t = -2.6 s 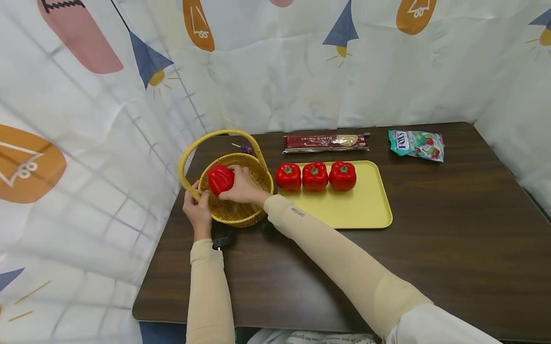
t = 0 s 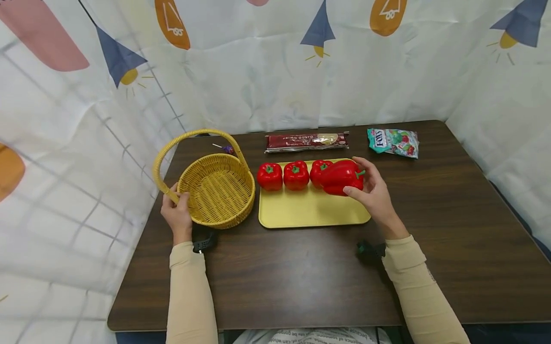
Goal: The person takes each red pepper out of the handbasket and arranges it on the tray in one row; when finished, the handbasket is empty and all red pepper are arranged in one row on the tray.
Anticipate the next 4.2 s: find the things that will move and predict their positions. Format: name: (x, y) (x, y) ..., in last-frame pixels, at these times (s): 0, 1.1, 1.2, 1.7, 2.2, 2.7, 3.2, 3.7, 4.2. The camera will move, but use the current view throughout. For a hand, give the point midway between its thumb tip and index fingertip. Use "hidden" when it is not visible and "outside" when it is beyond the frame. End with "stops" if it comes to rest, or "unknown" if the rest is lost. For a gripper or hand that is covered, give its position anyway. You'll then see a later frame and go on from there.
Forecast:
red bell pepper: (343, 178) (364, 173) (364, 173) (358, 175) (355, 173) (354, 173) stops
right hand: (343, 173) (365, 170) (364, 171) (357, 172) (355, 171) (354, 170) (352, 170) stops

